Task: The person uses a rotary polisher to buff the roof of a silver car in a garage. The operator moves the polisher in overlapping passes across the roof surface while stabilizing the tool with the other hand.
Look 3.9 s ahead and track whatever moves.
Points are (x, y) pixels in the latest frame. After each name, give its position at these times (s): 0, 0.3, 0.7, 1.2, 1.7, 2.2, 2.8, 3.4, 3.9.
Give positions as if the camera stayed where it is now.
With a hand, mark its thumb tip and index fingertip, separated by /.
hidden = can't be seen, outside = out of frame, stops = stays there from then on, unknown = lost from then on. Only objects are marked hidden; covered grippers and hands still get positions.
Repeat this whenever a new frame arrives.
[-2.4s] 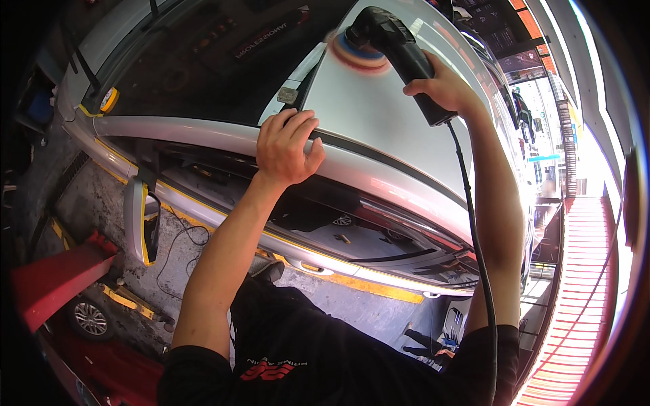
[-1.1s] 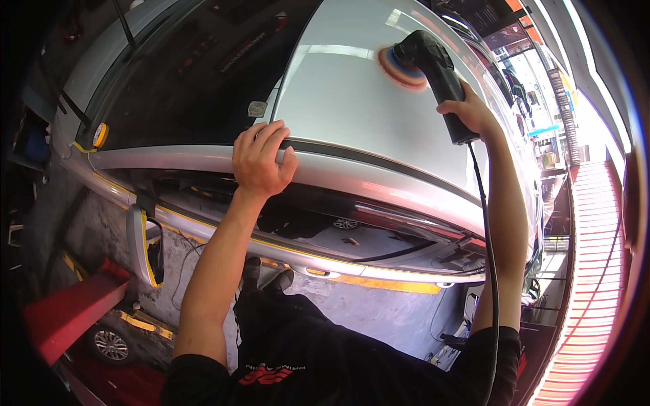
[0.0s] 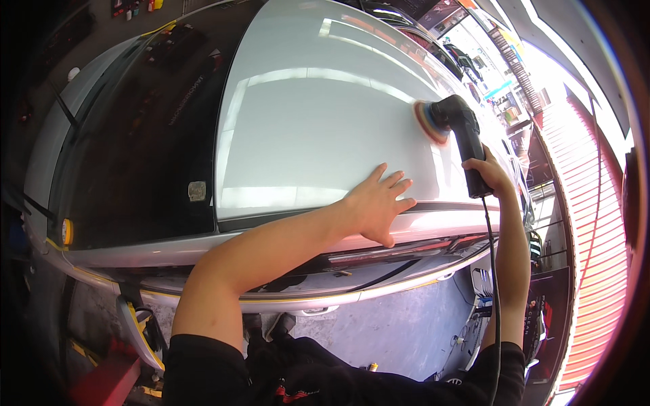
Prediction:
black corded rotary polisher: (461, 126) (467, 121) (454, 103) (415, 74) (354, 50) (308, 43) (291, 42) (332, 38) (396, 55)
right hand: (466, 163)/(471, 146) (467, 151)/(471, 143) (453, 130)/(459, 124) (422, 112)/(433, 87) (377, 93)/(381, 55) (334, 78)/(331, 42) (319, 73)/(314, 37) (351, 67)/(354, 41) (410, 89)/(413, 69)

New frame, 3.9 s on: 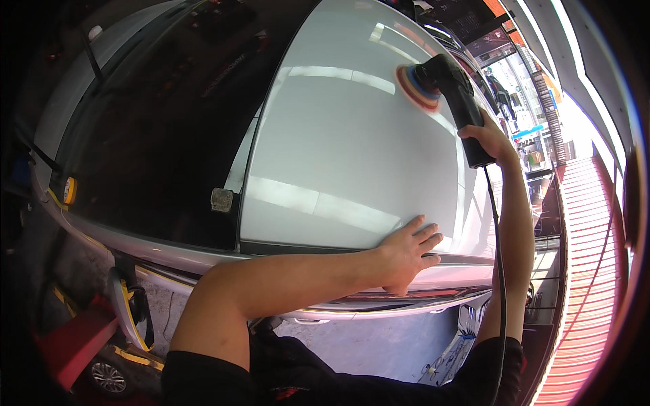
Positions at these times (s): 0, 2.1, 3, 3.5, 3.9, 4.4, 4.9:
black corded rotary polisher: (455, 91) (376, 37) (348, 41) (407, 46) (460, 82) (496, 131) (483, 116)
right hand: (462, 133)/(467, 110) (385, 67)/(391, 47) (361, 77)/(363, 43) (412, 73)/(417, 58) (459, 106)/(463, 100) (494, 150)/(497, 152) (487, 147)/(488, 142)

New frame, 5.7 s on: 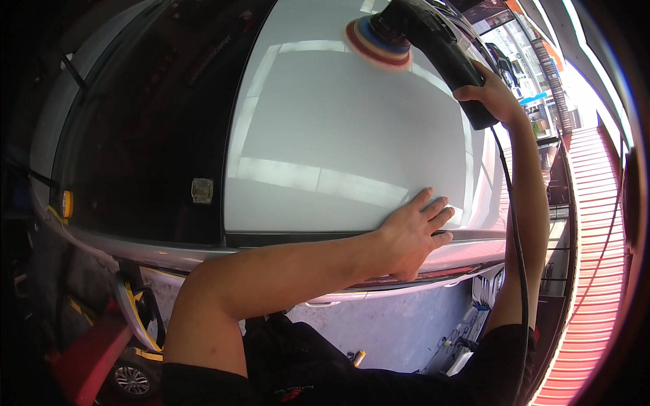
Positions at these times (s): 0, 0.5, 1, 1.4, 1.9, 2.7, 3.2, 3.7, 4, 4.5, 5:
black corded rotary polisher: (435, 43) (507, 98) (509, 97) (496, 78) (478, 51) (438, 14) outside outside outside outside outside
right hand: (462, 98)/(465, 62) (507, 115)/(508, 119) (505, 103)/(506, 111) (494, 87)/(496, 95) (475, 62)/(480, 65) (436, 26)/(444, 28) (403, 4)/(410, 8) outside outside outside outside

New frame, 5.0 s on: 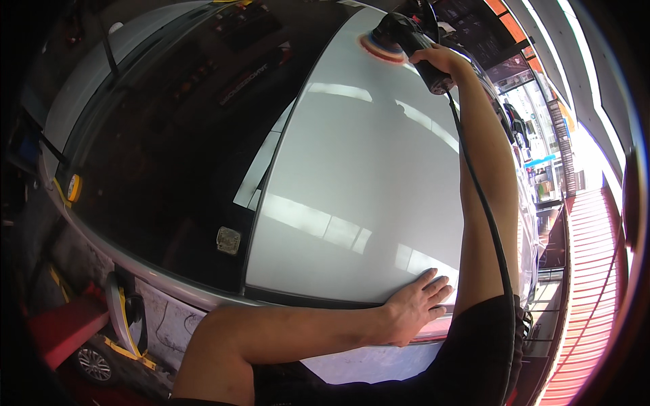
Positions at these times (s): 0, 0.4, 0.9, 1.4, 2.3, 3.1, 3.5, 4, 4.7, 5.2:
black corded rotary polisher: (413, 43) (458, 76) (498, 121) (513, 153) (452, 78) (389, 44) (398, 38) (396, 30) (473, 90) (511, 142)
right hand: (413, 61)/(420, 57) (457, 91)/(460, 86) (496, 137)/(499, 137) (508, 162)/(508, 169) (454, 102)/(457, 93) (407, 75)/(411, 60) (407, 63)/(411, 56) (393, 44)/(400, 44) (477, 106)/(479, 106) (509, 155)/(509, 160)

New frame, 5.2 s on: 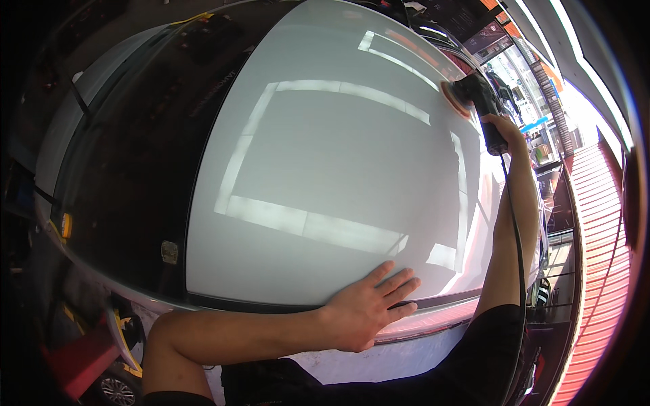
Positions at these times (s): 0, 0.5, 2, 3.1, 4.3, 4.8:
black corded rotary polisher: (481, 101) (485, 109) (348, 36) (494, 127) (353, 21) (315, 15)
left hand: (377, 339)/(412, 304) (378, 337)/(414, 301) (373, 332)/(409, 297) (370, 339)/(408, 302) (391, 327)/(421, 298) (394, 330)/(421, 299)
right hand: (482, 116)/(484, 122) (484, 120)/(486, 128) (351, 57)/(364, 47) (492, 135)/(495, 146) (361, 38)/(370, 36) (321, 32)/(334, 25)

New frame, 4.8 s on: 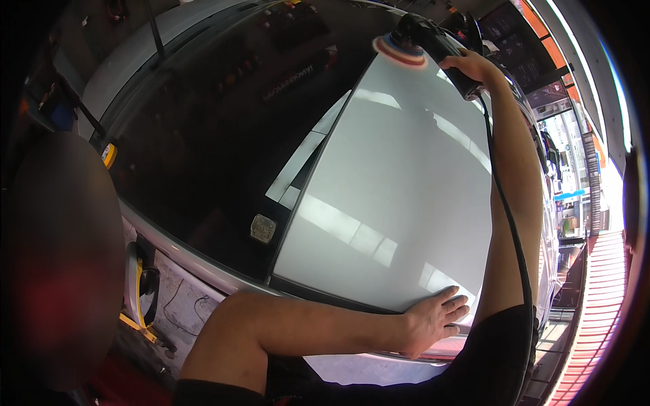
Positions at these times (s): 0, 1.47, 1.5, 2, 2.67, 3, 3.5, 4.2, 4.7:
black corded rotary polisher: (436, 46) (370, 212) (369, 218) (420, 240) (461, 91) (456, 61) (473, 66) (480, 137) (469, 238)
left hand: (427, 347)/(455, 326) (410, 346)/(454, 337) (410, 345)/(454, 336) (410, 344)/(452, 334) (417, 345)/(448, 337) (419, 348)/(448, 338) (424, 349)/(448, 340) (414, 347)/(451, 335) (406, 347)/(448, 336)
right hand: (440, 65)/(447, 60) (414, 304)/(433, 213) (412, 308)/(431, 217) (448, 326)/(471, 253) (470, 132)/(474, 110) (460, 79)/(466, 73) (472, 82)/(478, 84) (491, 199)/(507, 155) (471, 320)/(502, 257)

